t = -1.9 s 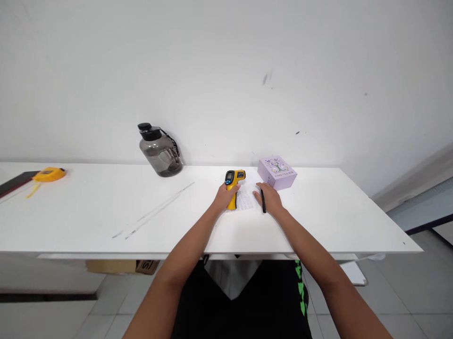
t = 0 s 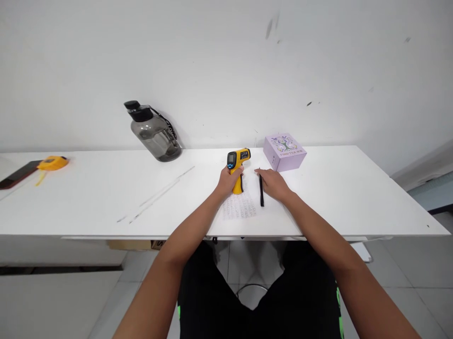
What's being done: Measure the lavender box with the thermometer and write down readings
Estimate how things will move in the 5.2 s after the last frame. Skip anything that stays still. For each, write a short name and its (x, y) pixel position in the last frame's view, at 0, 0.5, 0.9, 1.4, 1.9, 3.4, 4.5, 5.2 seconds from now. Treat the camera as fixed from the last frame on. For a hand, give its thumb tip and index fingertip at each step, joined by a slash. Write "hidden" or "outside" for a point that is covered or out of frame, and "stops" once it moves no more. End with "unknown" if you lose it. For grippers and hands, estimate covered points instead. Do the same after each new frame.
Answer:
lavender box: (285, 152) (283, 151) (282, 151) (276, 142) (263, 150) (275, 166) stops
black pen: (261, 190) (247, 191) stops
left hand: (245, 167)/(241, 168) (247, 169)/(242, 169) (249, 172)/(243, 168) (245, 164)/(241, 166) (243, 165)/(240, 161) (249, 176)/(252, 167) (250, 181)/(249, 176) (252, 183)/(251, 175)
right hand: (263, 179)/(254, 171) (273, 161)/(291, 148) (280, 159)/(302, 150) (290, 152)/(279, 153) (273, 167)/(268, 159) (271, 171)/(283, 149) (305, 161)/(285, 149) (301, 162)/(286, 149)

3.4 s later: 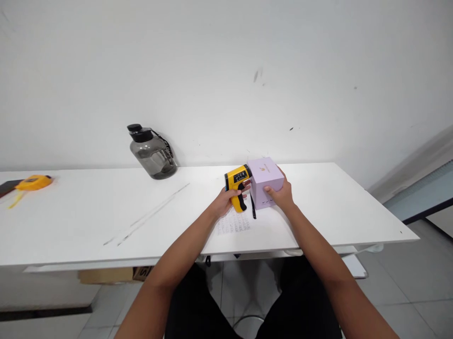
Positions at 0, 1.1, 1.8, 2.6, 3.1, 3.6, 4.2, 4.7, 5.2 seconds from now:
left hand: (243, 192)/(246, 183) (244, 196)/(243, 191) (247, 198)/(245, 190) (247, 196)/(245, 191) (242, 189)/(235, 183) (243, 189)/(234, 180) stops
right hand: (263, 186)/(272, 166) (292, 177)/(275, 167) (288, 178)/(275, 166) (277, 183)/(278, 165) (264, 183)/(273, 170) (265, 183)/(274, 169) (266, 182)/(274, 169) (266, 183)/(275, 168) (269, 185)/(276, 168)

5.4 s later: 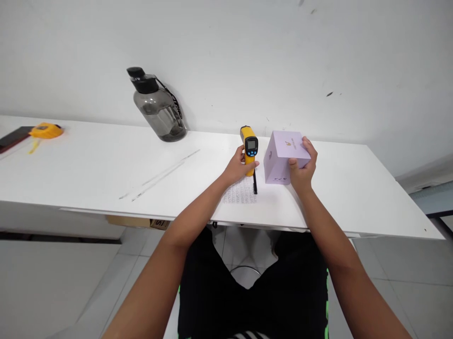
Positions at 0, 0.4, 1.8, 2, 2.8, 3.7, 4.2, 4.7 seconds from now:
yellow infrared thermometer: (250, 147) (242, 140) (218, 148) (220, 152) stops
lavender box: (285, 156) (285, 154) (312, 147) (308, 151) stops
black pen: (255, 180) (255, 180) (255, 180) (255, 180) (257, 182) (269, 168) (294, 176) (281, 167)
sheet of paper with handwritten notes: (243, 187) (243, 187) (243, 187) (243, 187) (249, 194) stops
left hand: (258, 163)/(251, 149) (249, 156)/(238, 142) (247, 156)/(244, 150) (256, 161)/(255, 159) (259, 177)/(248, 178) (256, 161)/(259, 165) (247, 168)/(253, 161) (251, 170)/(256, 163)
right hand: (288, 162)/(302, 142) (282, 158)/(298, 143) (318, 148)/(332, 151) (317, 150)/(338, 149) (301, 151)/(321, 143) (269, 162)/(279, 166) (271, 165)/(266, 163) (261, 165)/(264, 176)

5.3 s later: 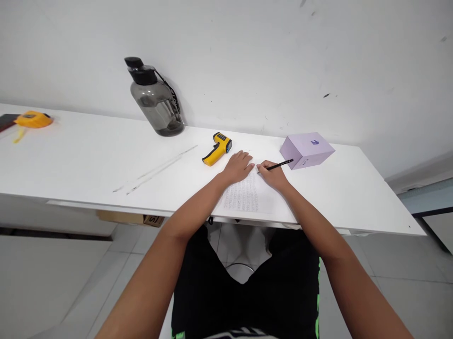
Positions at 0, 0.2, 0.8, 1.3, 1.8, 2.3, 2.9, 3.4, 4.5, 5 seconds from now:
black pen: (277, 165) (276, 165) (276, 166) (277, 164) (277, 164) (277, 165) (279, 166) (264, 175) (262, 177) (258, 176)
right hand: (257, 165)/(261, 172) (257, 167)/(260, 173) (258, 166)/(259, 173) (258, 167)/(259, 173) (259, 166)/(262, 173) (259, 165)/(262, 173) (260, 164)/(265, 172) (265, 165)/(261, 159) (268, 167)/(260, 160) (264, 166)/(259, 161)

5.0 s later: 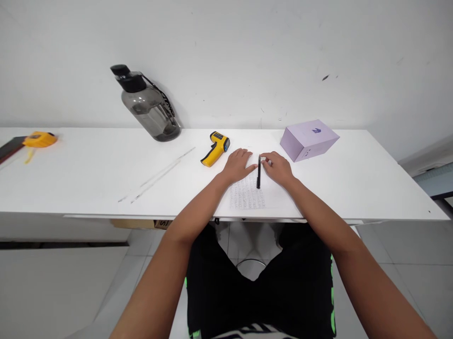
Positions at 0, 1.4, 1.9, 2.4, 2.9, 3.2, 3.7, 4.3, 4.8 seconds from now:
yellow infrared thermometer: (217, 149) (217, 149) (217, 149) (217, 149) (217, 144) (218, 144) (215, 135) (242, 141) (248, 144)
lavender box: (309, 140) (294, 134) (259, 141) (282, 142) (284, 138) (286, 137) (307, 135) (297, 139) (292, 138)
right hand: (264, 161)/(259, 157) (293, 139)/(308, 133) (290, 140)/(273, 148) (278, 149)/(298, 125) (277, 153)/(311, 124) (280, 153)/(311, 123) (288, 146)/(311, 126) (291, 146)/(312, 133) (284, 148)/(315, 127)

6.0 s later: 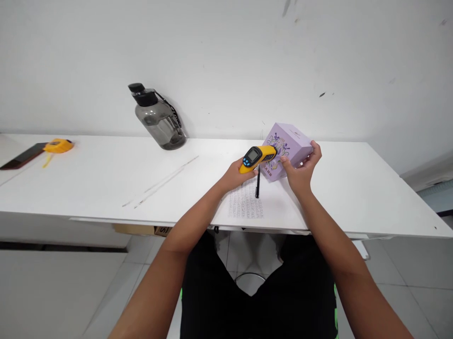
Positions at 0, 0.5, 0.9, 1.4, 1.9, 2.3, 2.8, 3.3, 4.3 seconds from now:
yellow infrared thermometer: (256, 158) (256, 159) (256, 159) (256, 159) (256, 159) (255, 159) (255, 159) (256, 160) (234, 158)
lavender box: (286, 151) (285, 153) (284, 152) (285, 152) (284, 152) (285, 153) (284, 153) (283, 153) (310, 148)
left hand: (259, 173)/(255, 166) (258, 174)/(256, 169) (259, 174)/(256, 169) (258, 174)/(255, 172) (259, 174)/(257, 171) (258, 174)/(258, 171) (259, 175)/(259, 170) (258, 175)/(255, 172) (238, 164)/(230, 159)
right hand: (281, 159)/(316, 140) (280, 161)/(310, 142) (280, 161)/(309, 143) (279, 161)/(309, 142) (280, 161)/(309, 142) (280, 161)/(309, 141) (280, 161)/(308, 141) (279, 160)/(308, 141) (277, 159)/(279, 151)

